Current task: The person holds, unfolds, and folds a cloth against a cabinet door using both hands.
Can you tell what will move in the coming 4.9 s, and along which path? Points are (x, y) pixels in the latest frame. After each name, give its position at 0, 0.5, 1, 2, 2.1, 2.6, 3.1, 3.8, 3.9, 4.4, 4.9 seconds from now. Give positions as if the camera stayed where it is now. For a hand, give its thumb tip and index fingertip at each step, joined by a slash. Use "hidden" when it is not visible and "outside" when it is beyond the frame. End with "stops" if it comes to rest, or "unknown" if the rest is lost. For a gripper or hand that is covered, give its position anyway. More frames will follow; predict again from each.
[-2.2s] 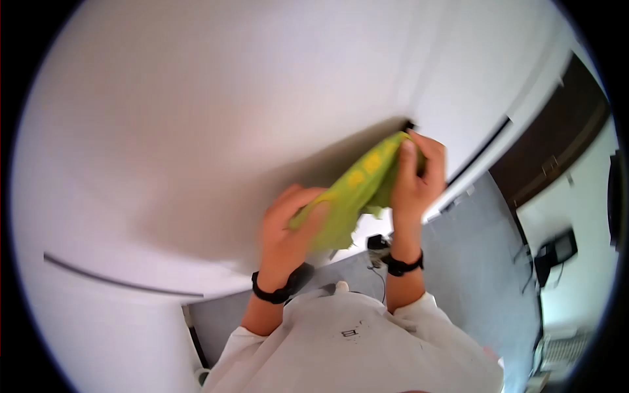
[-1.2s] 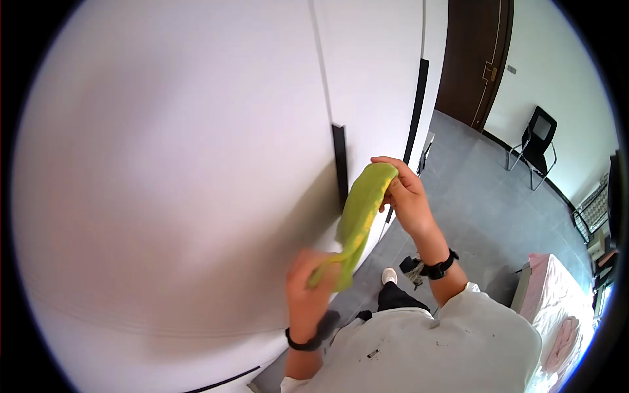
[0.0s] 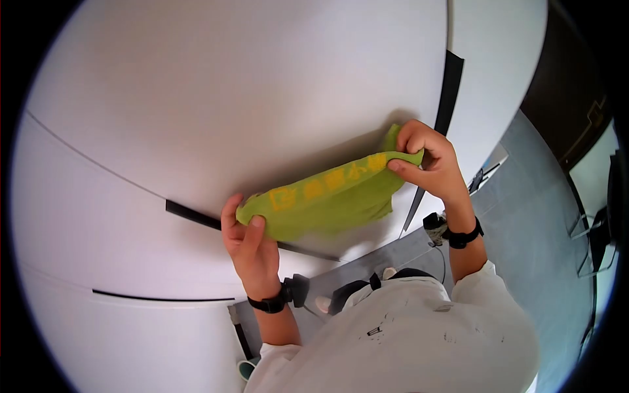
green cloth with yellow lettering: (324, 196) (363, 182) (289, 215) (167, 252) (162, 253) (161, 253) (173, 246) (172, 245) (174, 249) (181, 250) (148, 298)
left hand: (254, 219)/(236, 193) (296, 191)/(282, 164) (225, 239)/(192, 217) (152, 268)/(133, 262) (152, 272)/(133, 266) (151, 265)/(136, 262) (133, 278)/(140, 290) (154, 268)/(139, 268) (157, 270)/(142, 270) (179, 272)/(164, 265) (133, 364)/(129, 345)
right hand: (389, 170)/(410, 158) (427, 148)/(415, 126) (348, 203)/(339, 169) (190, 232)/(188, 213) (179, 231)/(179, 216) (177, 234)/(171, 219) (213, 214)/(211, 192) (193, 222)/(195, 207) (198, 221)/(198, 207) (177, 209)/(182, 196) (163, 287)/(160, 289)

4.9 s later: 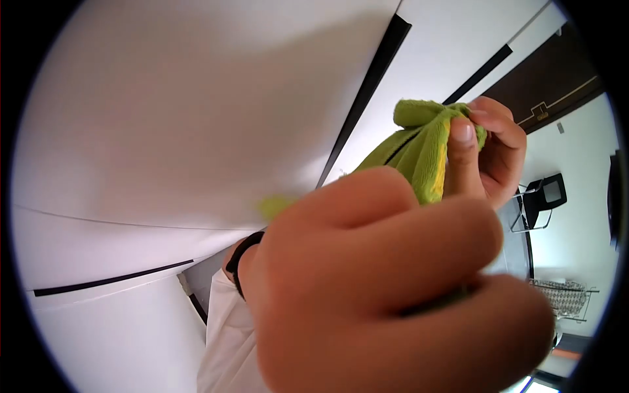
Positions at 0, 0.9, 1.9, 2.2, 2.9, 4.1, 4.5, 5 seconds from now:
green cloth with yellow lettering: (413, 157) (371, 92) (353, 100) (342, 112) (336, 139) (167, 263) (223, 224) (335, 160)
left hand: (488, 363)/(480, 321) (344, 162)/(335, 151) (312, 166)/(307, 153) (300, 166)/(296, 159) (293, 201)/(292, 199) (167, 260)/(171, 251) (204, 239)/(208, 235) (282, 207)/(284, 197)
right hand: (445, 125)/(476, 120) (411, 31)/(418, 30) (396, 36)/(409, 33) (398, 33)/(405, 35) (381, 60)/(383, 58) (166, 271)/(160, 270) (241, 196)/(248, 188) (424, 23)/(428, 27)

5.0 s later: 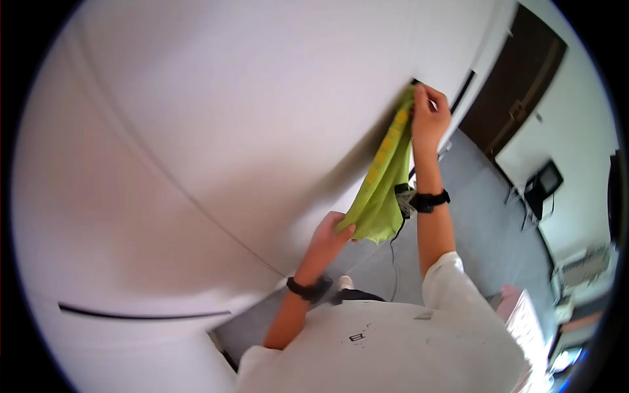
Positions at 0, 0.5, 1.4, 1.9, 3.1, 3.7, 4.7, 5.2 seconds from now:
green cloth with yellow lettering: (383, 182) (279, 284) (248, 285) (376, 170) (430, 118) (403, 123) (444, 117) (435, 138)
left hand: (348, 225)/(346, 219) (253, 298)/(250, 293) (225, 298)/(227, 299) (324, 228)/(315, 220) (398, 98)/(377, 78) (334, 147)/(348, 140) (387, 136)/(383, 125) (392, 160)/(390, 159)
right hand: (419, 88)/(421, 89) (317, 244)/(319, 240) (276, 264)/(274, 259) (411, 119)/(414, 117) (452, 89)/(455, 88) (450, 101)/(449, 88) (466, 101)/(466, 93) (452, 113)/(451, 110)

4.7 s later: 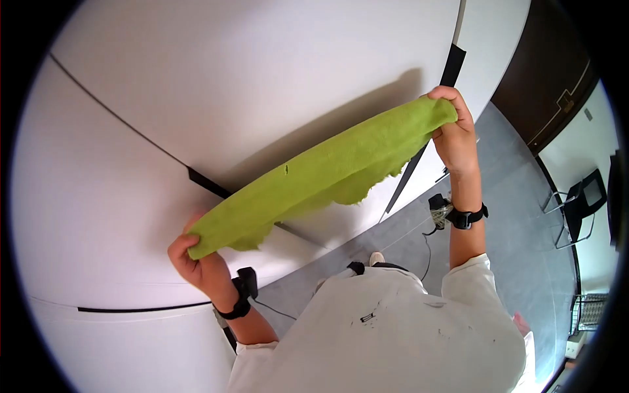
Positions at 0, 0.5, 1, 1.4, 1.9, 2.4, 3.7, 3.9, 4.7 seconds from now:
green cloth with yellow lettering: (324, 175) (344, 193) (335, 196) (333, 199) (329, 198) (313, 210) (179, 270) (181, 272) (167, 269)
left hand: (198, 233)/(183, 225) (242, 242)/(239, 241) (261, 252)/(251, 239) (250, 261)/(245, 249) (247, 257)/(226, 244) (229, 265)/(222, 256) (144, 309)/(142, 291) (156, 304)/(146, 293) (150, 304)/(144, 299)
right hand: (433, 108)/(430, 93) (419, 126)/(417, 121) (408, 158)/(404, 139) (411, 152)/(409, 142) (414, 147)/(413, 117) (409, 150)/(407, 137) (275, 163)/(283, 167) (242, 193)/(253, 177) (206, 206)/(203, 192)

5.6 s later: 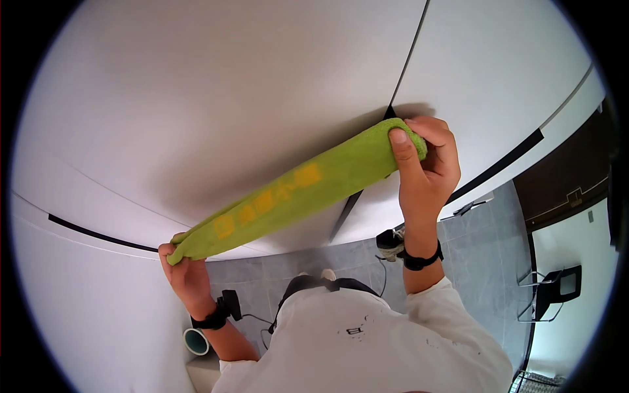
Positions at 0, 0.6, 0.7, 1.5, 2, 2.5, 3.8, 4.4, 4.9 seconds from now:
green cloth with yellow lettering: (295, 192) (262, 209) (258, 208) (168, 258) (282, 260) (354, 208) (238, 212) (387, 172) (491, 103)
left hand: (183, 258)/(174, 245) (206, 243)/(206, 235) (204, 241)/(205, 233) (172, 254)/(173, 250) (240, 280)/(251, 269) (292, 265)/(307, 245) (171, 233)/(181, 198) (292, 197)/(292, 182) (406, 93)/(431, 93)
right hand: (396, 136)/(410, 124) (390, 132)/(401, 129) (366, 144)/(379, 138) (164, 264)/(161, 259) (333, 232)/(341, 225) (442, 131)/(440, 119) (348, 205)/(346, 174) (453, 174)/(459, 158) (526, 126)/(532, 121)

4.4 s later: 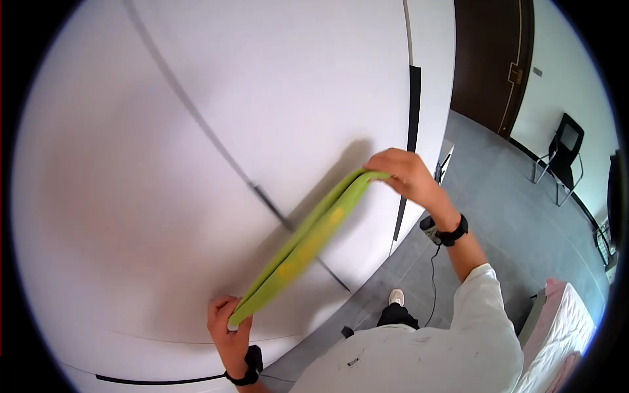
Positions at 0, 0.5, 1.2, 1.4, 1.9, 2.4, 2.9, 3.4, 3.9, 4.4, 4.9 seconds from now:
green cloth with yellow lettering: (307, 241) (348, 85) (352, 91) (349, 88) (355, 82) (345, 76) (359, 149) (272, 297) (232, 324) (237, 317) (236, 309)
left hand: (247, 315)/(238, 304) (238, 178)/(255, 156) (256, 171)/(253, 162) (253, 162)/(252, 156) (269, 171)/(274, 142) (302, 135)/(284, 106) (334, 250)/(318, 237) (279, 388)/(265, 359) (243, 387)/(238, 366) (247, 373)/(231, 353) (246, 374)/(233, 355)
right hand: (377, 183)/(369, 166) (415, 63)/(415, 53) (415, 57)/(411, 52) (413, 47)/(410, 41) (415, 55)/(408, 41) (405, 57)/(402, 38) (385, 88)/(388, 66) (290, 212)/(279, 200) (248, 248)/(231, 214) (256, 233)/(252, 202) (256, 230)/(245, 211)

